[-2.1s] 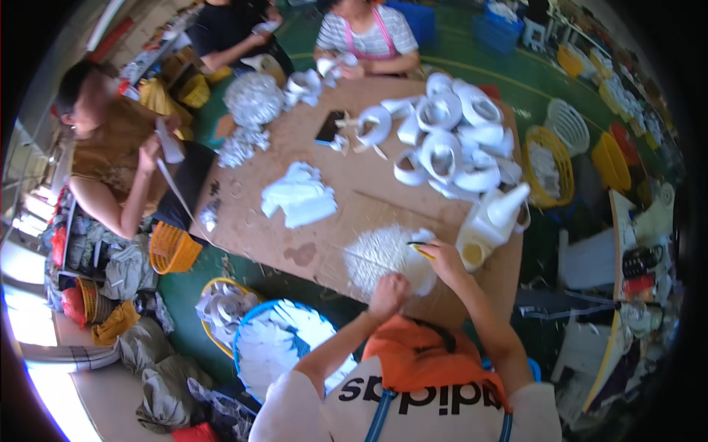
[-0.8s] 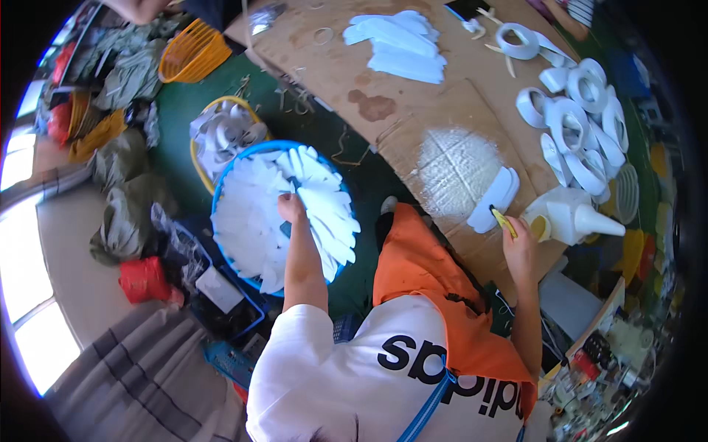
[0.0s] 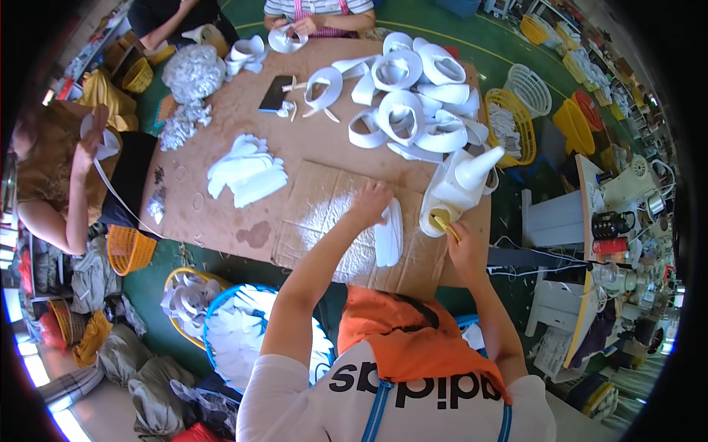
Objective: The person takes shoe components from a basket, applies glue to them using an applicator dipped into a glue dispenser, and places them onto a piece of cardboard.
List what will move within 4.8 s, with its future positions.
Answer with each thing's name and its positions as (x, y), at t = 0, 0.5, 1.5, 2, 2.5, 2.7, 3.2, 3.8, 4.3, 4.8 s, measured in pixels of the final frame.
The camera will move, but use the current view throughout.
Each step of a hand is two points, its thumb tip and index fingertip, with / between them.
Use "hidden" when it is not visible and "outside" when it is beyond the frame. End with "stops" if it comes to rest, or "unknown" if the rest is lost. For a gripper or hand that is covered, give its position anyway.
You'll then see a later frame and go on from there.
yellow glue brush: (446, 227) (405, 237) (413, 235) (387, 220) (457, 225) (453, 227) (394, 251) (413, 228) (394, 199) (446, 223)
white shoe strip: (386, 232) (374, 227) (249, 330) hidden hidden hidden hidden hidden hidden hidden
white shoe strip: hidden hidden hidden (388, 231) (389, 235) (375, 228) (373, 230) (250, 337) hidden hidden
left hand: (380, 220)/(386, 203) (367, 268)/(373, 260) (266, 342)/(265, 340) (346, 228)/(340, 212) (376, 221)/(379, 211) (369, 259)/(378, 249) (369, 266)/(370, 259) (264, 346)/(263, 346) (303, 242)/(297, 233) (384, 212)/(386, 196)
right hand: (451, 233)/(451, 225) (410, 239)/(406, 233) (417, 237)/(415, 229) (395, 232)/(389, 227) (458, 228)/(459, 220) (455, 233)/(456, 220) (398, 251)/(394, 243) (419, 231)/(417, 223) (401, 207)/(396, 199) (453, 227)/(454, 218)

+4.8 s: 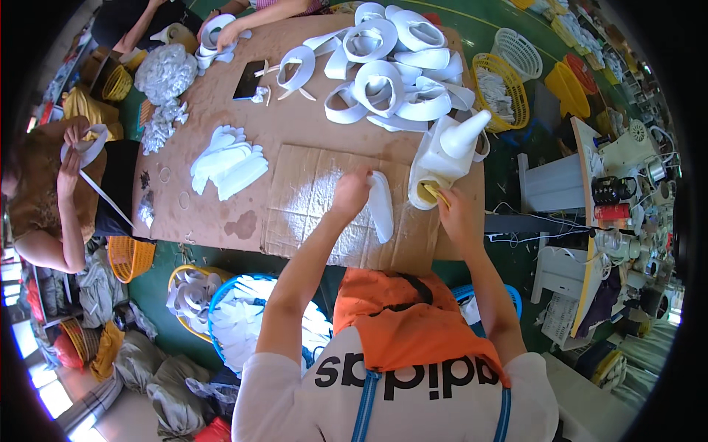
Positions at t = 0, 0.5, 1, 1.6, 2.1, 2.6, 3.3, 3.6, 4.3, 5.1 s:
yellow glue brush: (436, 194) (370, 183) (414, 209) (383, 173) (433, 195) (385, 211) (391, 211) (394, 211) (394, 209) (377, 185)
white shoe strip: (379, 207) (362, 206) (246, 266) (269, 281) hidden hidden hidden hidden hidden hidden
white shoe strip: hidden (381, 206) (381, 206) (381, 206) (377, 210) (363, 209) (358, 207) (319, 223) hidden hidden
left hand: (370, 188)/(370, 171) (365, 245)/(368, 242) (249, 300)/(248, 300) (273, 275)/(269, 273) (370, 195)/(365, 178) (366, 249)/(369, 241) (359, 236)/(361, 224) (315, 231)/(314, 224) (300, 307)/(299, 310) (342, 226)/(319, 198)
right hand: (443, 199)/(443, 190) (374, 188)/(367, 181) (419, 211)/(415, 202) (388, 177)/(381, 171) (438, 202)/(440, 195) (391, 208)/(386, 203) (397, 212)/(397, 209) (399, 213)/(401, 209) (397, 209)/(398, 205) (382, 190)/(374, 181)

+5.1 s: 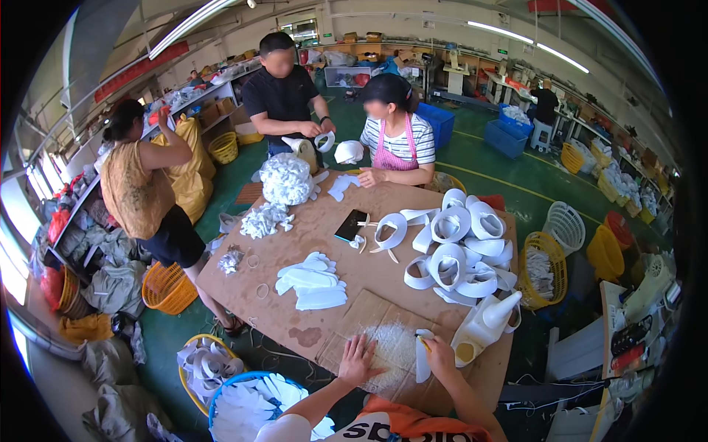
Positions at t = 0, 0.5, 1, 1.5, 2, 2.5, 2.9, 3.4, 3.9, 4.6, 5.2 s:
yellow glue brush: (424, 343) (421, 343) (422, 342) (422, 347) (415, 364) (430, 367) (467, 353) (470, 357) (433, 348) (441, 372) (443, 374)
white shoe strip: (423, 357) (423, 357) (423, 357) (423, 357) (423, 357) (421, 356) (424, 354) (424, 357) (419, 364) (420, 363) (250, 435)
left hand: (384, 369)/(373, 341) (375, 366)/(368, 348) (372, 358)/(350, 331) (341, 370)/(344, 339) (358, 338)/(356, 331) (412, 342)/(414, 328) (415, 340)/(417, 322) (414, 340)/(413, 333) (403, 387)/(407, 382) (397, 380)/(404, 376) (265, 441)/outside
right hand: (426, 348)/(423, 339) (425, 351)/(421, 344) (425, 349)/(421, 341) (424, 353)/(422, 346) (419, 374)/(415, 369) (434, 376)/(428, 370) (469, 359)/(471, 353) (472, 362)/(473, 355) (434, 356)/(433, 352) (443, 376)/(444, 370) (448, 376)/(446, 371)

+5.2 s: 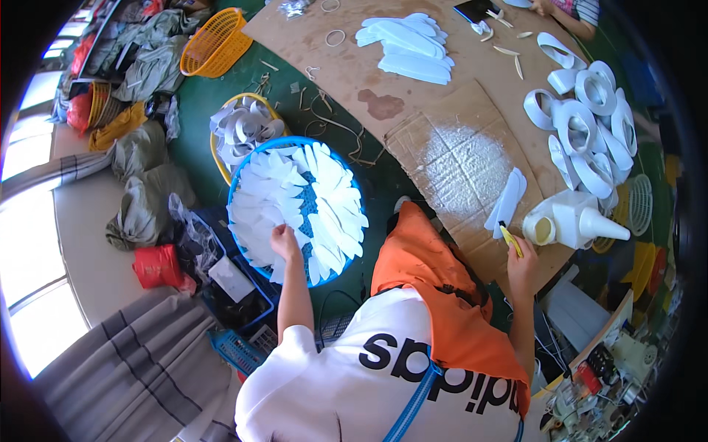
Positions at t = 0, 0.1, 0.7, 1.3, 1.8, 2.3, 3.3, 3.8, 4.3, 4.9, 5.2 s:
yellow glue brush: (509, 238) (512, 239) (518, 206) (497, 250) (531, 246) (549, 239) (495, 190) (500, 223) stops
white shoe strip: (507, 202) (507, 202) (507, 202) (507, 202) (499, 206) (513, 204) (483, 187) (469, 150) (293, 180) stops
left hand: (287, 225)/(287, 225) (299, 223)/(297, 221) (323, 215)/(325, 205) (391, 154)/(382, 155) (491, 199)/(505, 174) (507, 196)/(507, 188) (459, 207)/(465, 192) (449, 154)/(451, 147) (297, 194)/(293, 192) (307, 192)/(305, 190) (305, 190)/(302, 188)
right hand: (513, 244)/(514, 237) (516, 245)/(517, 237) (523, 207)/(525, 203) (495, 265)/(494, 256) (530, 249)/(531, 244) (549, 246)/(552, 241) (497, 194)/(497, 188) (500, 231)/(503, 226) (502, 231)/(504, 227) stops

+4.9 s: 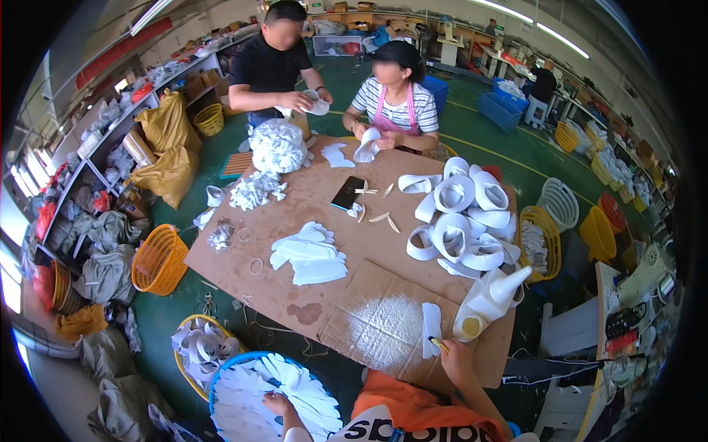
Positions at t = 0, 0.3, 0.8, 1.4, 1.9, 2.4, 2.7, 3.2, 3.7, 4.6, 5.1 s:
yellow glue brush: (438, 344) (437, 340) (437, 343) (437, 341) (438, 343) (445, 338) (436, 346) (434, 332) (448, 351) (427, 323) (428, 323)
white shoe strip: (262, 385) (257, 384) (259, 389) (256, 390) (260, 399) (260, 374) hidden hidden hidden hidden hidden
white shoe strip: (431, 329) (431, 329) (431, 329) (431, 329) (431, 329) (431, 329) (431, 329) (431, 329) (427, 331) (414, 331) (414, 331)
left hand: (275, 395)/(272, 394) (272, 393)/(269, 393) (274, 398)/(270, 396) (271, 397)/(268, 396) (274, 405)/(270, 404) (270, 380)/(270, 378) (256, 368)/(264, 372) (412, 312)/(413, 298) (423, 309)/(423, 301) (404, 363)/(408, 354) (401, 355)/(401, 344)
right hand: (440, 347)/(442, 342) (440, 345)/(441, 340) (440, 346)/(441, 342) (440, 344)/(440, 340) (442, 346)/(442, 341) (448, 340)/(448, 334) (439, 349)/(441, 341) (440, 339)/(434, 333) (454, 356)/(454, 350) (430, 328)/(430, 322) (433, 323)/(433, 320)

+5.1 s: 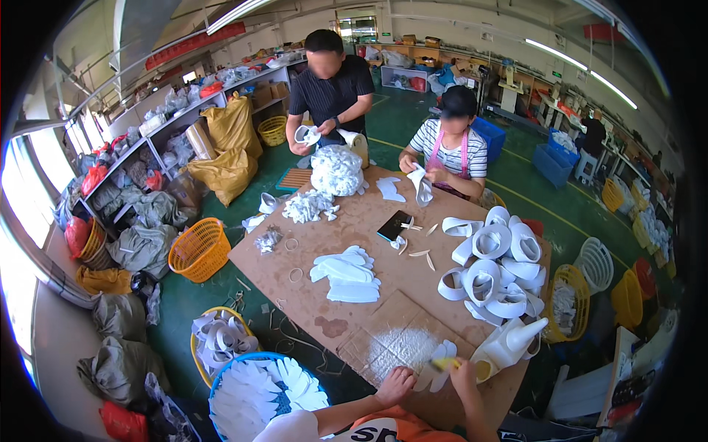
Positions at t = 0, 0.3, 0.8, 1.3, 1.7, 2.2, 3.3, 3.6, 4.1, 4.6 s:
yellow glue brush: (445, 364) (449, 373) (460, 363) (447, 376) (448, 382) (450, 380) (458, 381) (485, 375) (478, 387) (455, 366)
white shoe strip: (429, 368) (430, 368) (433, 359) (431, 365) (308, 344) (297, 386) hidden hidden hidden hidden
left hand: (411, 388)/(414, 378) (410, 387)/(413, 375) (414, 378)/(418, 376) (412, 384)/(415, 382) (287, 359)/(287, 355) (296, 400)/(293, 403) (436, 357)/(448, 342) (434, 359)/(445, 341) (425, 382)/(434, 379) (414, 392)/(421, 382)
right hand: (449, 364)/(450, 362) (451, 377)/(452, 374) (457, 366)/(460, 362) (448, 384)/(447, 377) (451, 387)/(450, 382) (451, 385)/(452, 381) (456, 389)/(457, 379) (483, 380)/(486, 372) (483, 389)/(485, 382) (457, 368)/(457, 366)

